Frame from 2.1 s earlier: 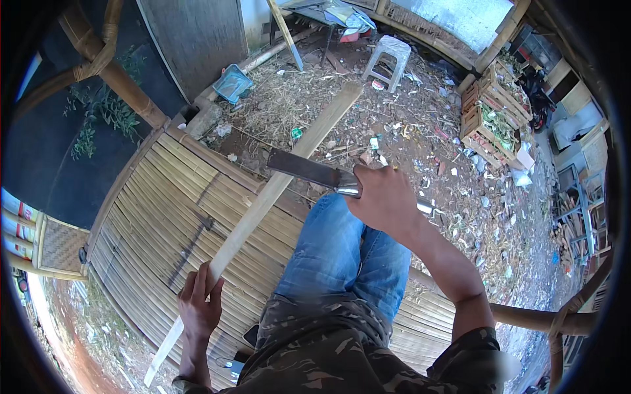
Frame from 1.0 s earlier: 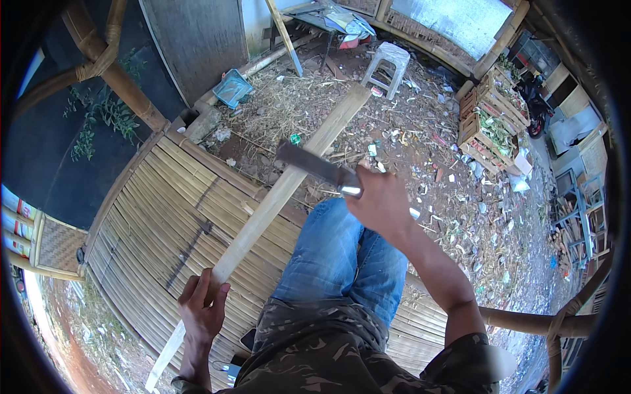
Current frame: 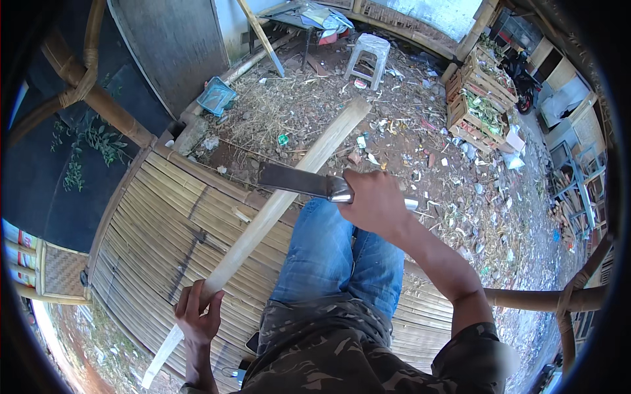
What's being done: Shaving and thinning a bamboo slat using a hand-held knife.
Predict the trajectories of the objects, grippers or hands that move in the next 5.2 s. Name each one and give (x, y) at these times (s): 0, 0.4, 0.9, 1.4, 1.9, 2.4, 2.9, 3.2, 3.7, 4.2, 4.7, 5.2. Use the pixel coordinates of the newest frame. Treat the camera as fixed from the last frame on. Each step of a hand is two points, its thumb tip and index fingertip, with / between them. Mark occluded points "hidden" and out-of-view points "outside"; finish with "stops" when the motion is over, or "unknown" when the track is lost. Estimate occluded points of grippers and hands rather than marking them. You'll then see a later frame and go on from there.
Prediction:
long pale bamboo slat: (252, 234) (251, 232) (253, 231) (251, 240) (269, 237) (298, 226) (334, 233) (318, 247) (303, 245) (286, 240) (290, 241) (328, 215)
knife with dark blade and steel handle: (333, 188) (367, 138) (344, 173) (356, 184) (356, 197) (352, 216) (419, 230) (431, 239) (441, 250) (448, 253) (449, 258) (432, 245)
left hand: (222, 290)/(204, 279) (220, 288)/(203, 278) (222, 291)/(204, 281) (225, 281)/(207, 269) (262, 262)/(245, 241) (293, 247)/(282, 223) (263, 271)/(246, 264) (233, 254)/(219, 250) (221, 239)/(206, 236) (202, 222)/(189, 227) (226, 241)/(199, 230) (252, 244)/(219, 233)
right hand: (347, 193)/(354, 183) (368, 154)/(375, 150) (351, 182)/(359, 175) (338, 196)/(346, 209) (321, 196)/(329, 184) (310, 218)/(317, 212) (397, 209)/(404, 211) (425, 215)/(423, 219) (450, 224)/(445, 226) (464, 231)/(457, 234) (468, 239)/(458, 243) (439, 235)/(431, 233)

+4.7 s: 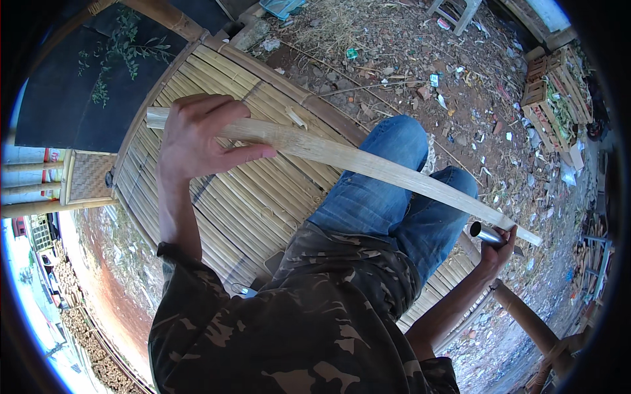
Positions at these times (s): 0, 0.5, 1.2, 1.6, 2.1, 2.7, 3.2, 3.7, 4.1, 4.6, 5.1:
long pale bamboo slat: (347, 159) (405, 141) (462, 135) (465, 139) (454, 147) (424, 126) (426, 148) (437, 171) (414, 177) (408, 178) (420, 168)
knife with dark blade and steel handle: (493, 237) (490, 218) (407, 177) (419, 176) (474, 174) (434, 175) (455, 182) (415, 192) (443, 210) (378, 209) (404, 204)
left hand: (272, 143)/(240, 125) (305, 153)/(265, 132) (350, 160)/(317, 156) (354, 165)/(326, 159) (351, 170)/(320, 158) (328, 140)/(306, 125) (341, 153)/(316, 134) (360, 169)/(341, 152) (343, 177)/(330, 160) (323, 188)/(318, 172) (321, 188)/(312, 173)
right hand: (516, 227)/(506, 226) (501, 211)/(492, 204) (408, 177)/(407, 180) (406, 180)/(406, 179) (469, 166)/(452, 177) (429, 164)/(415, 174) (461, 168)/(443, 182) (414, 181)/(401, 197) (449, 194)/(436, 203) (372, 200)/(367, 215) (400, 193)/(393, 208)

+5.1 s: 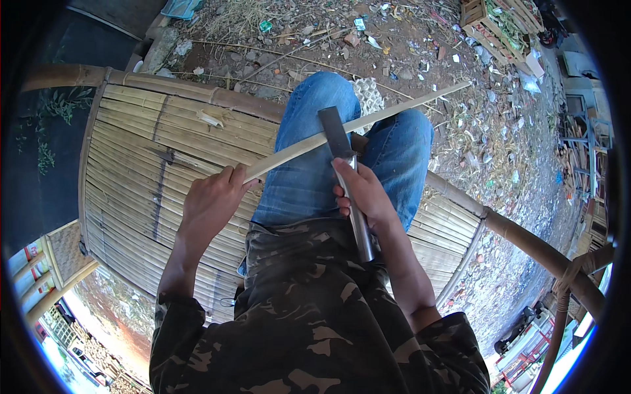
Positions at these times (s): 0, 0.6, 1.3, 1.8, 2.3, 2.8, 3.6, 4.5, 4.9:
long pale bamboo slat: (353, 125) (345, 131) (404, 85) (413, 157) (408, 150) (409, 153) stops
knife with dark blade and steel handle: (347, 169) (335, 185) (349, 177) (416, 192) (373, 185) (382, 175) (356, 184) (380, 177) (361, 181)
left hand: (252, 185)/(238, 172) (259, 190)/(245, 175) (288, 179)/(280, 177) (329, 156)/(323, 135) (313, 117)/(309, 119) (299, 109)/(303, 106) (306, 122)/(305, 107) (289, 163)/(293, 158) (286, 159)/(291, 154)
right hand: (338, 160)/(338, 178) (324, 183)/(328, 196) (335, 180)/(341, 181) (413, 190)/(410, 194) (381, 182)/(371, 187) (382, 169)/(375, 174) (356, 178)/(347, 182) (381, 171)/(373, 176) (362, 174)/(353, 181)

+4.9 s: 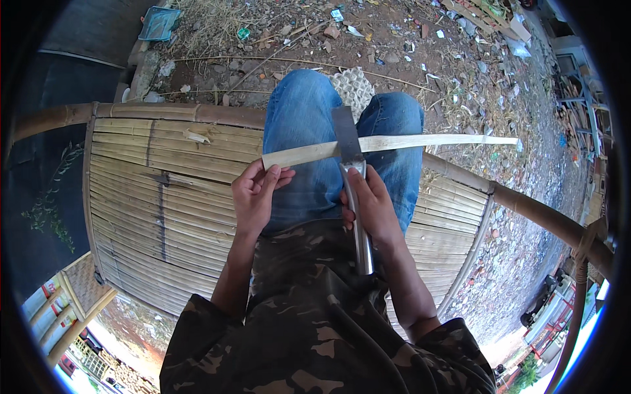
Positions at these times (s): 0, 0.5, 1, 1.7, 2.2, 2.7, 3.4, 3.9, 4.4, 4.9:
knife with dark blade and steel handle: (354, 175) (315, 192) (358, 174) (346, 183) (324, 191) (380, 170) (390, 179) (337, 197) (351, 196) (386, 180)
left hand: (274, 164)/(279, 158) (283, 167)/(287, 160) (285, 172)/(291, 164) (291, 171)/(296, 162) (289, 175)/(293, 165) (287, 169)/(292, 167) (287, 156)/(292, 179) (279, 154)/(284, 174) (255, 157)/(256, 179) (258, 163)/(266, 185)
right hand: (353, 168)/(346, 177) (311, 192)/(310, 201) (346, 175)/(344, 186) (348, 177)/(345, 187) (319, 188)/(318, 197) (377, 163)/(376, 176) (378, 176)/(378, 186) (331, 199)/(331, 205) (347, 198)/(348, 204) (380, 176)/(381, 185)

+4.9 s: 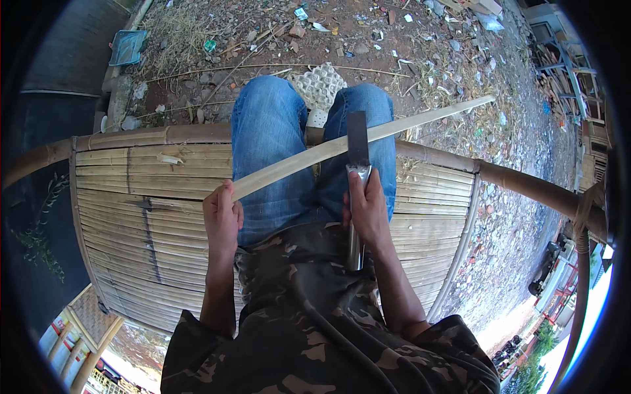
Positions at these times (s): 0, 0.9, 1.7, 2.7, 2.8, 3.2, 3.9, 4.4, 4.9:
long pale bamboo slat: (373, 133) (338, 146) (313, 149) (321, 152) (321, 152) (329, 148) (326, 157) (337, 170) (322, 163)
knife with dark blade and steel handle: (358, 175) (354, 171) (389, 170) (362, 166) (345, 174) (314, 194) (369, 162) (369, 163) (309, 206)
left hand: (227, 179)/(238, 199) (196, 184)/(210, 200) (140, 194)/(149, 197) (258, 187)/(248, 178) (258, 187)/(248, 178) (266, 188)/(252, 185) (223, 218)/(218, 215) (252, 281)/(248, 274) (227, 231)/(220, 225)
right hand: (351, 172)/(354, 182) (349, 168)/(352, 176) (386, 159)/(383, 165) (349, 166)/(352, 178) (342, 171)/(346, 183) (324, 184)/(331, 192) (370, 153)/(368, 163) (370, 154)/(367, 162) (314, 201)/(318, 210)

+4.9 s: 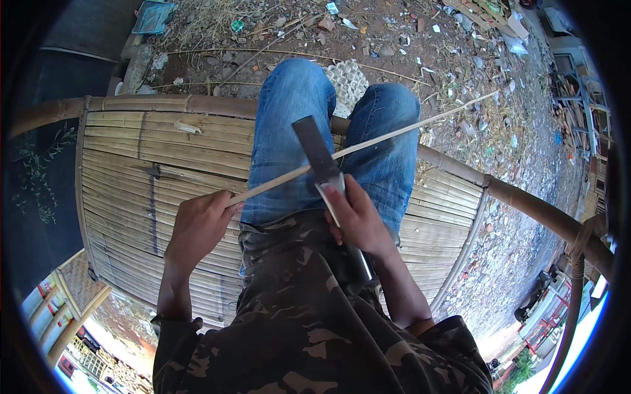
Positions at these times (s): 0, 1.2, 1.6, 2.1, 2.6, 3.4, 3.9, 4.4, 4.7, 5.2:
long pale bamboo slat: (345, 152) (353, 146) (357, 143) (348, 145) (321, 140) (333, 137) (339, 127) (319, 126) (314, 129) (319, 133)
knife with dark blade and steel handle: (332, 189) (345, 187) (333, 191) (334, 192) (445, 175) (430, 223) (423, 223) stops
left hand: (239, 206)/(232, 200) (224, 201)/(210, 201) (223, 194)/(212, 189) (198, 190)/(178, 177) (122, 181)/(111, 177) (209, 145)/(196, 139) (208, 121)/(198, 113) (175, 87)/(173, 96) (175, 87)/(174, 97) (176, 92)/(177, 103)
right hand: (335, 187)/(335, 197) (357, 180)/(355, 188) (347, 183)/(349, 190) (343, 187)/(345, 194) (438, 167)/(434, 175) (421, 222)/(430, 216) (455, 191)/(466, 188) (473, 138)/(468, 145) (466, 146)/(462, 149) (466, 144)/(460, 147)

